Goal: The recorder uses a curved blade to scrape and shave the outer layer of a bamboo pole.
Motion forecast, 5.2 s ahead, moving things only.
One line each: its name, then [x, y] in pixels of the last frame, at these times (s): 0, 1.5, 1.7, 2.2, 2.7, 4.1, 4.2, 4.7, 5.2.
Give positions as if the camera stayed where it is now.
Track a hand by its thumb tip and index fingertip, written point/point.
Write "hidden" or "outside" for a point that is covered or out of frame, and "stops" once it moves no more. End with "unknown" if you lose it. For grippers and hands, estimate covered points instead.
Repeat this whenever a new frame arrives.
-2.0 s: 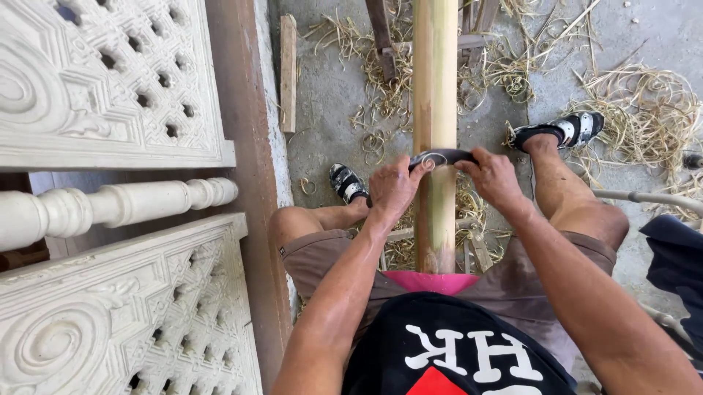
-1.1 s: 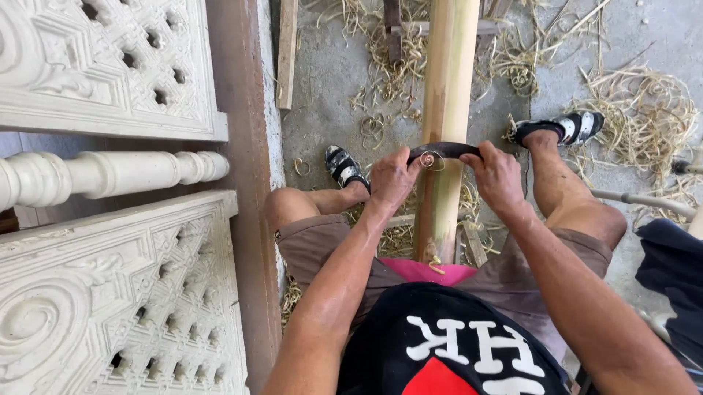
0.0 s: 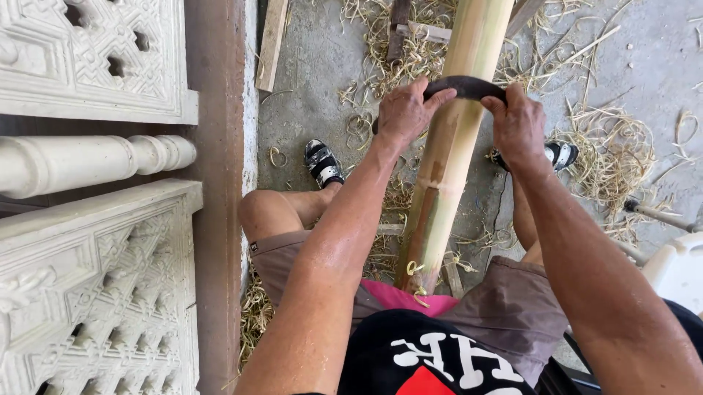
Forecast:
curved metal blade: [461, 86] [459, 87] [454, 107] [440, 177] [422, 247] [447, 188] [441, 204] [416, 258] [346, 172]
left hand: [453, 96]/[428, 102] [450, 96]/[427, 101] [445, 115]/[423, 119] [435, 187]/[410, 182] [412, 262]/[392, 258] [439, 198]/[414, 195] [434, 212]/[411, 210] [402, 267]/[382, 265] [340, 198]/[346, 216]
right hand: [484, 94]/[504, 104] [482, 101]/[500, 111] [481, 117]/[497, 130] [465, 191]/[485, 203] [446, 267]/[457, 274] [470, 202]/[488, 214] [467, 221]/[482, 232] [451, 276]/[454, 280] [402, 225]/[450, 225]

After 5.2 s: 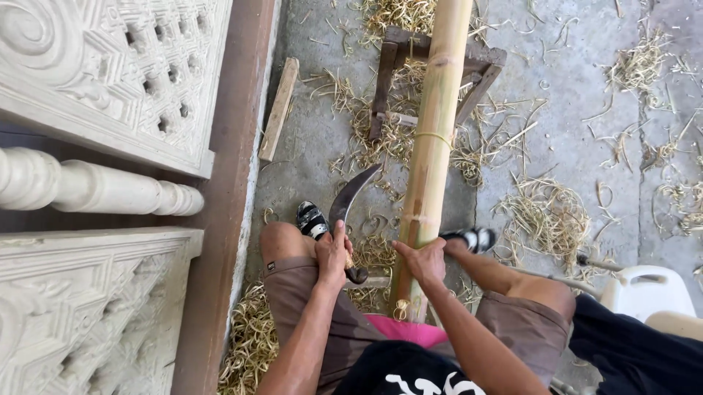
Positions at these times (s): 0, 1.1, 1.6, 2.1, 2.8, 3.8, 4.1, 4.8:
curved metal blade: [344, 201] [396, 202] [440, 124] [434, 185] [423, 272] [433, 292] [441, 208] [428, 253]
long bamboo pole: [434, 148] [451, 143] stops
left hand: [340, 222]/[346, 239] [380, 214]/[371, 231] [430, 126]/[410, 136] [428, 190]/[404, 196] [424, 277]/[397, 275] [435, 297]/[411, 291] [435, 215]/[410, 221] [428, 257]/[401, 257]
right hand: [394, 246]/[434, 245] [472, 220]/[482, 218] [458, 136]/[466, 143] [454, 197]/[470, 204] [449, 296]/[457, 300] [451, 314]/[464, 324] [457, 219]/[470, 225] [447, 270]/[455, 279]

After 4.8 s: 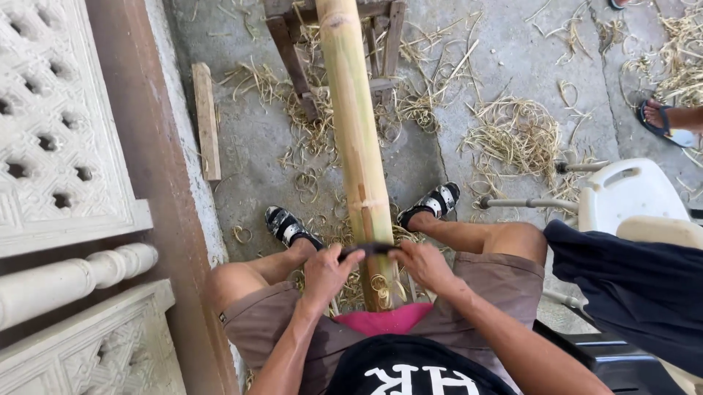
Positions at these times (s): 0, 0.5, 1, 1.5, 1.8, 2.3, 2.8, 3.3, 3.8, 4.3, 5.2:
curved metal blade: [368, 249] [342, 149] [342, 112] [355, 185] [356, 198] [360, 263] [345, 181] [342, 148] [355, 204] [371, 295] [373, 289]
left hand: [364, 257]/[340, 264] [335, 155]/[318, 169] [331, 119]/[319, 133] [349, 192]/[333, 203] [352, 208]/[334, 218] [357, 274]/[333, 278] [339, 188]/[325, 196] [336, 157]/[323, 168] [350, 214]/[333, 223] [367, 307]/[342, 308] [367, 300]/[358, 286]
right hand: [393, 259]/[405, 263] [364, 152]/[377, 151] [363, 113]/[378, 117] [377, 186]/[394, 189] [377, 208]/[388, 207] [382, 241]/[393, 242] [372, 184]/[383, 186] [364, 152]/[382, 156] [388, 224]/[389, 213] [412, 307]/[414, 302] [413, 301]/[402, 299]

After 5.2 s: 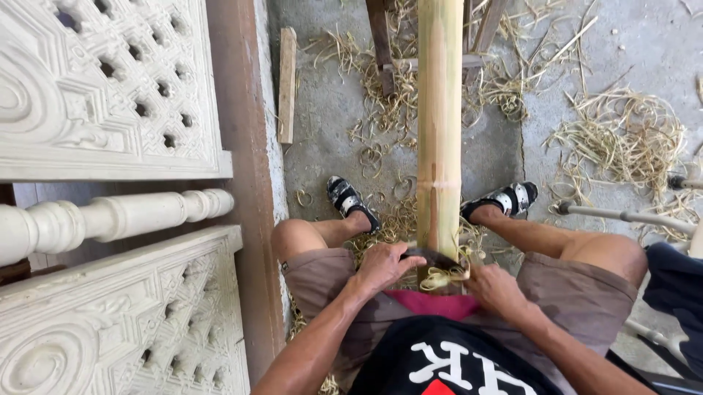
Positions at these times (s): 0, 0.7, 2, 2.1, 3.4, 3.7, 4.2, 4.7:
curved metal blade: [429, 256] [429, 242] [433, 181] [434, 213] [349, 173] [400, 145] [442, 76] [440, 157]
left hand: [425, 262]/[416, 249] [424, 241]/[402, 244] [424, 192]/[406, 199] [425, 219]/[406, 227] [344, 199]/[350, 217] [381, 161]/[377, 179] [431, 82]/[409, 92] [430, 163]/[407, 170]
right hand: [468, 278]/[456, 274] [462, 258]/[466, 259] [467, 186]/[478, 193] [470, 221]/[479, 228] [418, 206]/[439, 198] [518, 129]/[532, 125] [460, 88]/[472, 94] [458, 166]/[475, 172]

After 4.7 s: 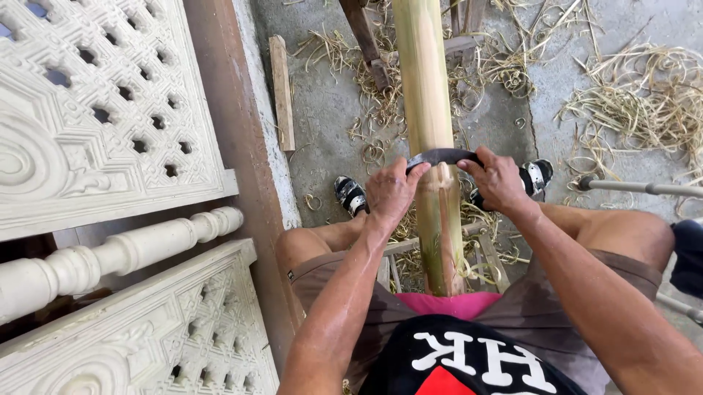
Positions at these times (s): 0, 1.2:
curved metal blade: [438, 156] [418, 78]
left hand: [428, 165]/[405, 173] [407, 90]/[389, 105]
right hand: [459, 163]/[479, 165] [444, 78]/[460, 86]

